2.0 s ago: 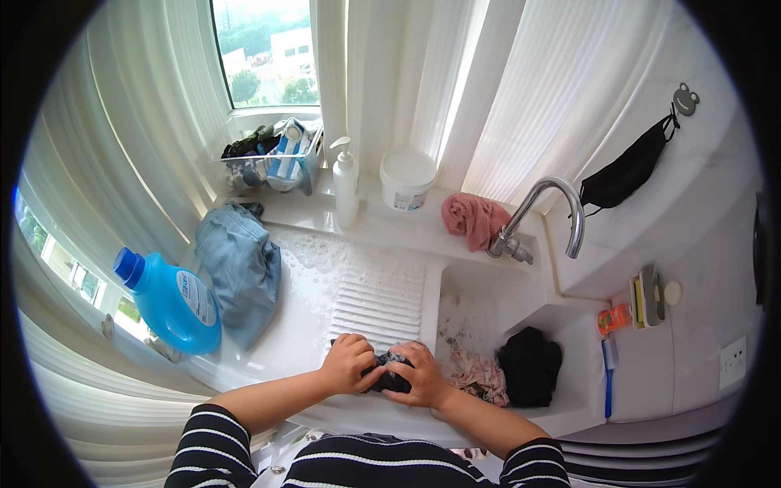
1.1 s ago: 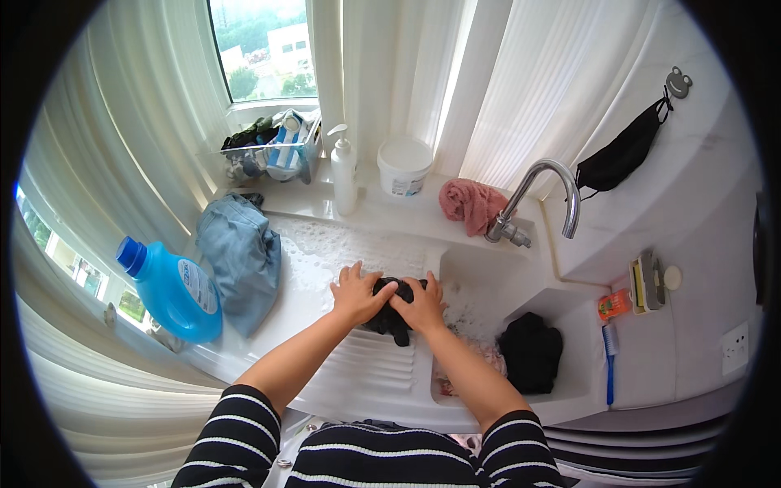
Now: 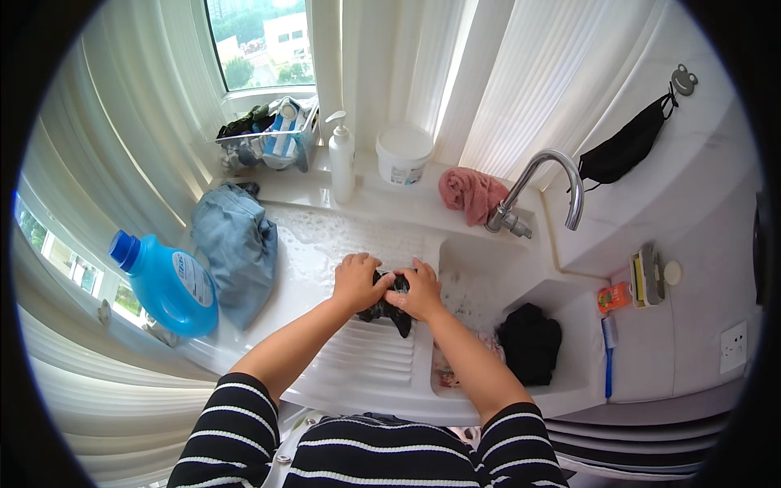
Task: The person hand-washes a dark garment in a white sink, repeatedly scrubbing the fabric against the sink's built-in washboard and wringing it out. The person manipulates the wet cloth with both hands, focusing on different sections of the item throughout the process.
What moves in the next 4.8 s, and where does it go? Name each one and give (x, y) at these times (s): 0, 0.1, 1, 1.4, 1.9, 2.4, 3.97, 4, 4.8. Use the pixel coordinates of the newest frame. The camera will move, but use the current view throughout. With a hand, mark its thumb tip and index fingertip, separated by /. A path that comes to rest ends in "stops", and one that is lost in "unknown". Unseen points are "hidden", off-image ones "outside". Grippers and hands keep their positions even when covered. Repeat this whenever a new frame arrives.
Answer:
wet dark garment: (387, 301) (390, 310) (388, 296) (388, 336) (384, 319) (385, 316) (459, 305) (458, 306) (452, 298)
left hand: (385, 273)/(375, 267) (385, 318)/(378, 309) (385, 280)/(375, 277) (384, 352)/(380, 339) (393, 340)/(383, 316) (390, 315)/(377, 309) (441, 311)/(440, 289) (440, 312)/(440, 289) (437, 310)/(441, 297)
right hand: (385, 300)/(397, 273) (384, 333)/(390, 309) (387, 284)/(399, 276) (388, 370)/(395, 358) (382, 349)/(387, 319) (384, 324)/(394, 308) (431, 325)/(444, 307) (428, 328)/(439, 310) (465, 302)/(479, 283)

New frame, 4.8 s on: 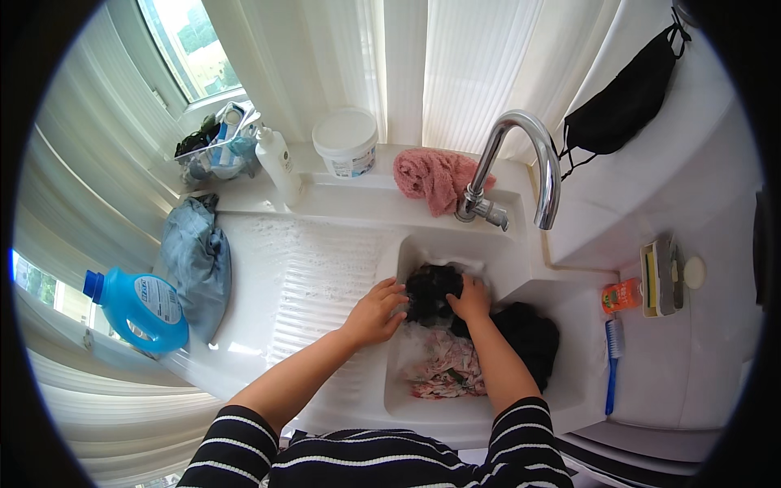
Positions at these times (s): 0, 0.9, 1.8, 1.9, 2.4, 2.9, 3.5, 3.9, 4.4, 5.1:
wet dark garment: (434, 293) (434, 298) (434, 301) (434, 301) (437, 308) (454, 287) (423, 306) (437, 317) (417, 304) (351, 301)
left hand: (402, 315)/(406, 300) (382, 265)/(353, 248) (349, 242)/(314, 234) (385, 257)/(353, 237) (408, 334)/(410, 291) (434, 307)/(433, 267) (415, 275)/(454, 288) (438, 289)/(452, 290) (411, 275)/(418, 271) (345, 273)/(332, 273)
right hand: (448, 298)/(465, 275) (441, 319)/(448, 295) (440, 319)/(448, 296) (439, 318)/(447, 295) (448, 310)/(453, 292) (475, 284)/(463, 248) (423, 299)/(425, 263) (457, 296)/(439, 293) (444, 273)/(439, 273) (348, 291)/(362, 274)

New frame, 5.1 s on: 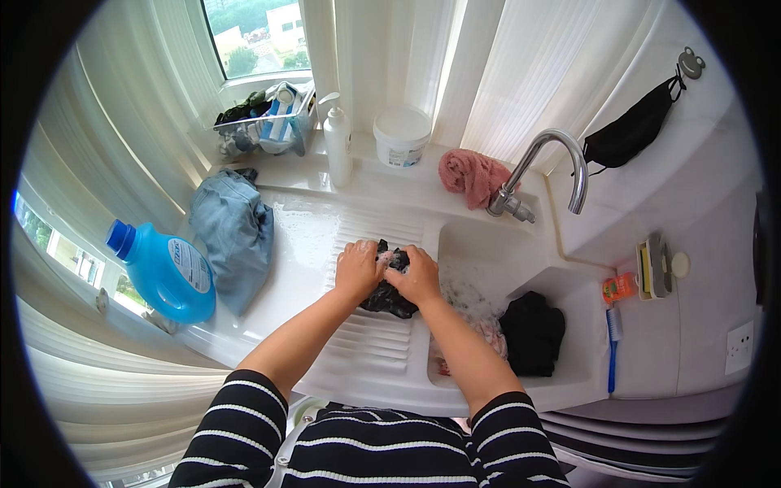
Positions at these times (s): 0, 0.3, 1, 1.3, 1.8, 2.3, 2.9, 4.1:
wet dark garment: (389, 281) (385, 319) (385, 273) (376, 318) (373, 309) (378, 316) (384, 301) (390, 276)
left hand: (387, 254)/(373, 254) (379, 312)/(374, 303) (377, 246)/(364, 241) (371, 329)/(365, 319) (374, 336)/(358, 328) (373, 321)/(361, 321) (376, 283)/(366, 278) (384, 252)/(369, 244)
right hand: (388, 271)/(400, 257) (379, 328)/(383, 307) (385, 256)/(398, 241) (377, 343)/(381, 331) (383, 341)/(389, 339) (385, 342)/(395, 334) (380, 300)/(386, 288) (386, 269)/(403, 249)

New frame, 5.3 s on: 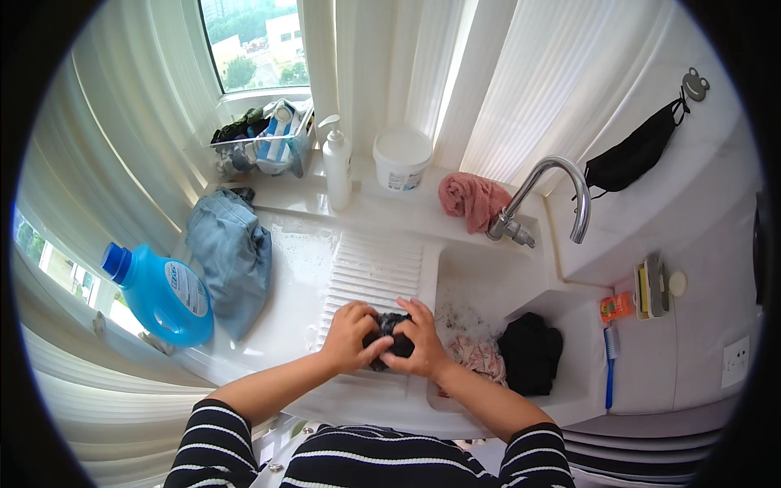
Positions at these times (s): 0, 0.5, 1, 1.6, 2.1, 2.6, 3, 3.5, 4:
wet dark garment: (388, 338) (389, 335) (386, 319) (387, 343) (390, 342) (394, 331) (395, 299) (399, 296) (380, 295)
left hand: (388, 341)/(374, 329) (394, 328)/(380, 324) (388, 321)/(374, 299) (383, 358)/(368, 357) (394, 354)/(380, 332) (394, 339)/(382, 316) (398, 271)/(382, 262) (389, 271)/(377, 266) (368, 285)/(362, 274)
right hand: (385, 351)/(396, 330) (384, 358)/(394, 346) (385, 341)/(393, 310) (392, 375)/(400, 368) (391, 369)/(393, 347) (390, 356)/(395, 330) (396, 287)/(409, 272) (401, 271)/(421, 257) (384, 295)/(391, 277)

